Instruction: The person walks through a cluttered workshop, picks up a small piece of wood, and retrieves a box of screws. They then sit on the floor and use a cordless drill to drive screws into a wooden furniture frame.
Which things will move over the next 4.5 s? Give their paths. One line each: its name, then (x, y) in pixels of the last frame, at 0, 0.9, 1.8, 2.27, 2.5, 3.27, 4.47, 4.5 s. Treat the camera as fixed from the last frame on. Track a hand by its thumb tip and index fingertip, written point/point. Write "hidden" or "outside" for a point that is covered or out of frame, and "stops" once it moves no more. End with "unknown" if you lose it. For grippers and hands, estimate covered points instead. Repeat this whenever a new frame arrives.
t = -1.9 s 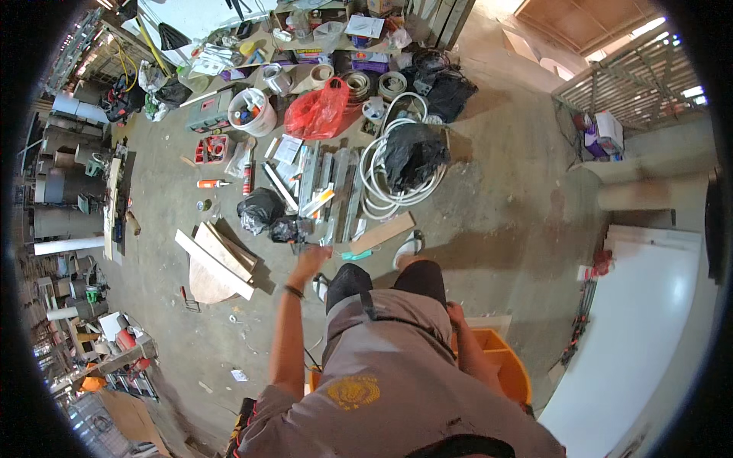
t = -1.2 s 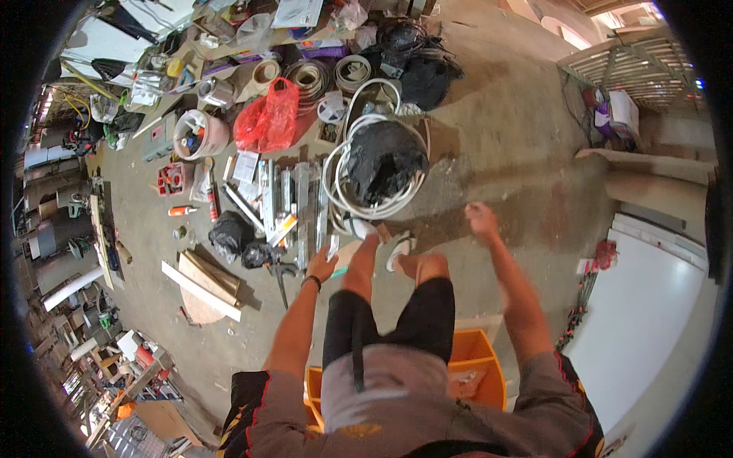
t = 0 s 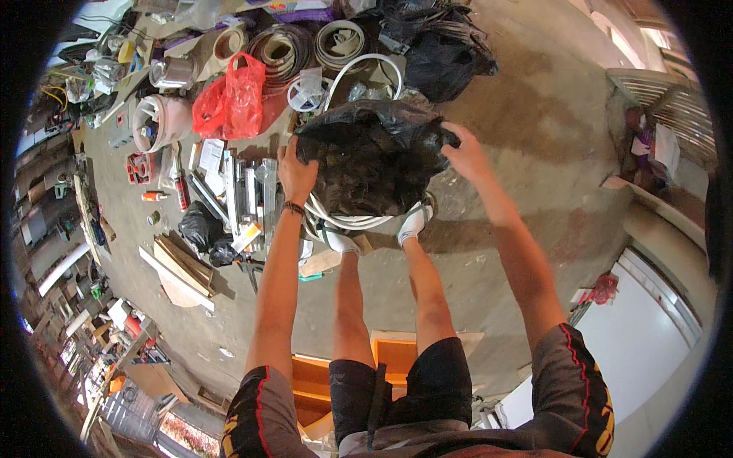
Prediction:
full black plastic bag: (369, 158) (330, 226) stops
black plastic bag with handles: (441, 66) (441, 66) (431, 85) (436, 77) (435, 79) (440, 68) stops
left hand: (312, 161)/(294, 138) (368, 136)/(356, 121) (434, 88)/(433, 101) (427, 81)/(435, 94) (419, 91)/(422, 103) (417, 155)/(419, 164) (514, 156)/(506, 162) (515, 156)/(507, 162)
right hand: (445, 147)/(446, 126) (491, 170)/(489, 158) (471, 59)/(470, 44) (497, 87)/(497, 84) (509, 117)/(510, 115) (525, 160)/(521, 160) (566, 137)/(563, 137) (567, 137)/(565, 137)

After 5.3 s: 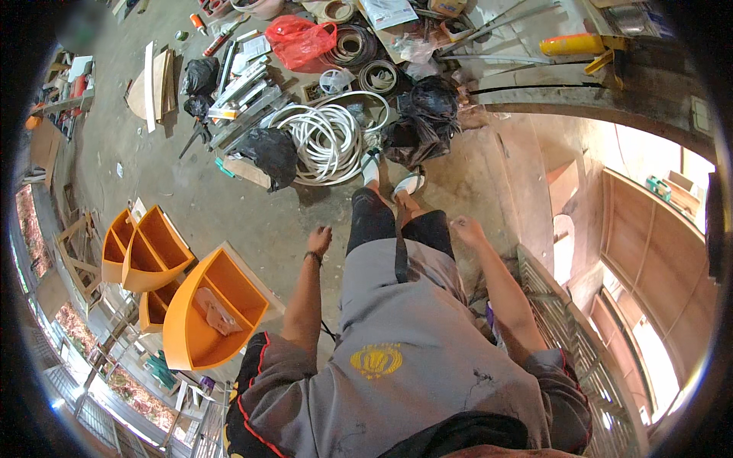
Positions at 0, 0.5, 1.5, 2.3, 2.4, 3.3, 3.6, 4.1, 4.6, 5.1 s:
white and blue plastic reel: (333, 81) (333, 81) (333, 81) (340, 92) (344, 96) (371, 73) (383, 75) stops
small bluish bag of screws: hidden hidden hidden (334, 83) (334, 83) (334, 83) (334, 83) (334, 83) (333, 88) (312, 93)
left hand: (329, 228)/(330, 230) (364, 194)/(362, 195) (404, 185)/(401, 182) (401, 172)/(394, 170) stops
right hand: (452, 224)/(456, 225) (416, 208)/(419, 208) (343, 136)/(352, 122) (349, 90)/(345, 85) (354, 93)/(351, 91) (370, 81)/(377, 75) (382, 79)/(387, 77) (359, 80)/(363, 73) (339, 93)/(339, 87) (319, 99)/(318, 95)

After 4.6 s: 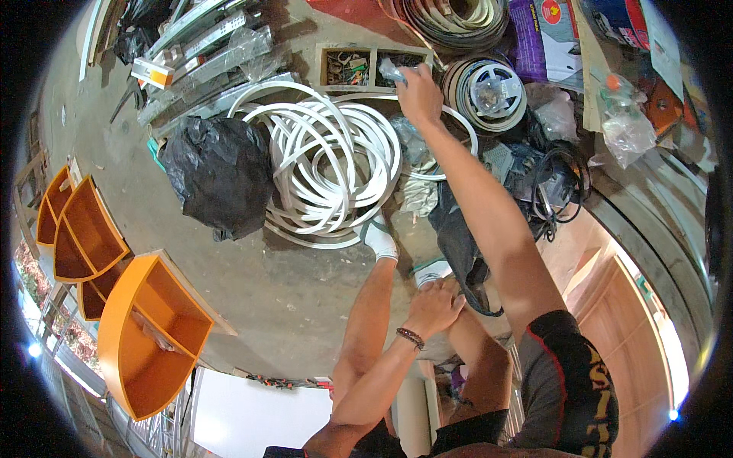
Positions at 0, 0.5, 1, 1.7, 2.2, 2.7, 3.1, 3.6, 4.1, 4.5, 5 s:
small bluish bag of screws: (391, 71) (339, 67) (348, 67) stops
right hand: (398, 85)/(402, 72) (350, 85)/(351, 75) (415, 79)/(420, 68) (389, 125)/(390, 102) (417, 155)/(432, 144) (440, 120)/(436, 126) (415, 142)/(423, 135) (446, 155)/(450, 151) (430, 141)/(422, 115) (430, 163)/(427, 141) (429, 190)/(431, 169)

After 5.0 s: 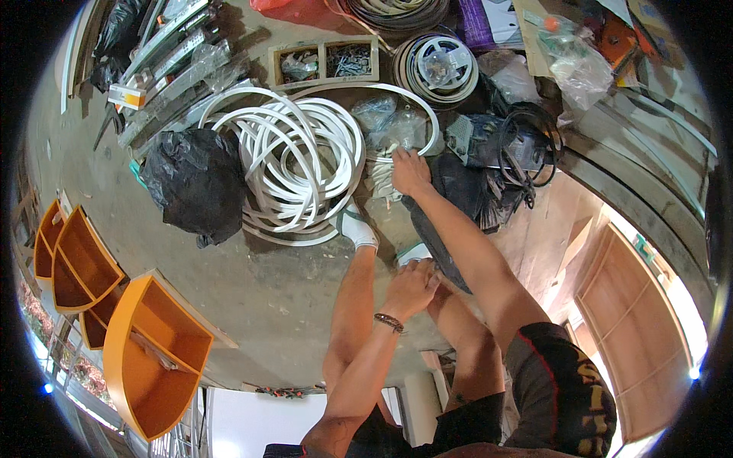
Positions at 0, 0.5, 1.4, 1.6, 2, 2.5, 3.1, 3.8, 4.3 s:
left hand: (435, 277)/(428, 262) (415, 299)/(407, 287) (290, 352)/(287, 339) (316, 358)/(310, 340) (303, 373)/(296, 352) (392, 365)/(384, 353) (564, 333)/(557, 325) (659, 267)/(654, 256) (639, 263)/(635, 253)
right hand: (397, 172)/(397, 152) (429, 245)/(427, 233) (478, 404)/(477, 394) (487, 389)/(485, 381) (495, 387)/(495, 380) (506, 388)/(506, 381) (486, 385)/(485, 376) (570, 362)/(565, 357) (562, 336)/(555, 332)

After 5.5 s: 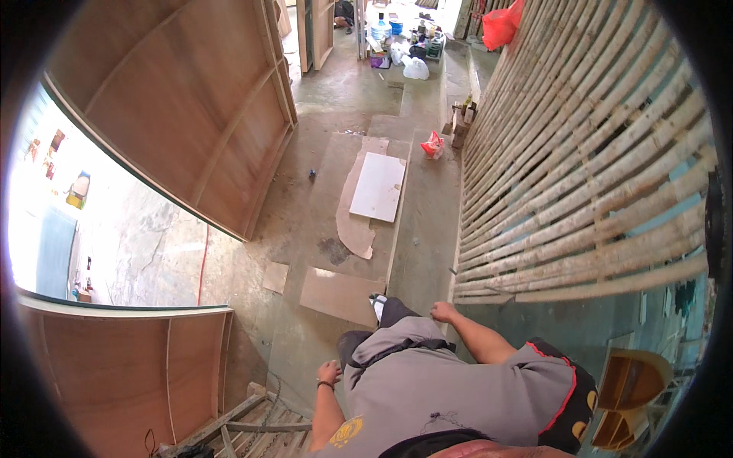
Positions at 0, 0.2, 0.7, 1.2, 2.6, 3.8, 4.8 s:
left hand: (332, 361)/(334, 363) (330, 341)/(329, 342) (323, 345)/(329, 346) (279, 333)/(284, 335) (162, 281)/(166, 284) (120, 285)/(125, 288) (107, 296)/(110, 296)
right hand: (431, 314)/(433, 313) (415, 276)/(418, 274) (384, 267)/(387, 265) (318, 248)/(322, 247) (188, 230)/(192, 231) (125, 236)/(128, 236) (96, 268)/(97, 267)

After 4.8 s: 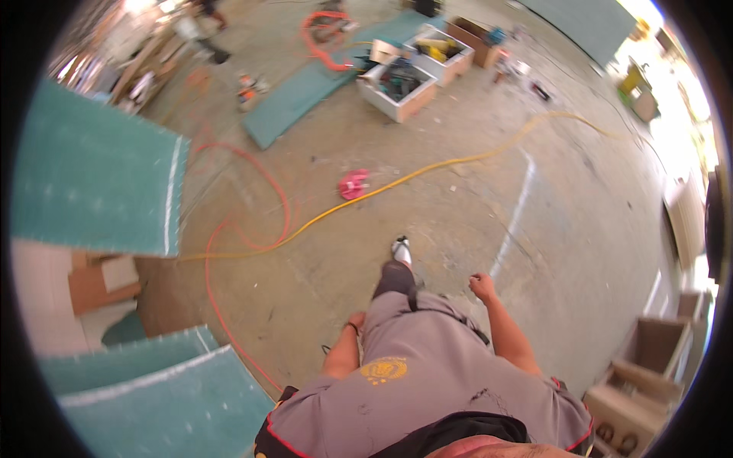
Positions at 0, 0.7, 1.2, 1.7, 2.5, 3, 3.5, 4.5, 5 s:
left hand: (369, 310)/(369, 314) (381, 162)/(379, 169) (417, 81)/(415, 88) (439, 34)/(437, 38) (523, 46)/(519, 49) (560, 53)/(556, 55) (624, 84)/(619, 84) (681, 152)/(676, 150) (699, 210)/(696, 207)
right hand: (472, 280)/(473, 279) (477, 159)/(479, 164) (496, 79)/(496, 85) (502, 84)/(501, 90) (562, 80)/(560, 83) (588, 97)/(586, 99) (602, 109)/(599, 110) (660, 172)/(658, 173) (675, 216)/(672, 217)

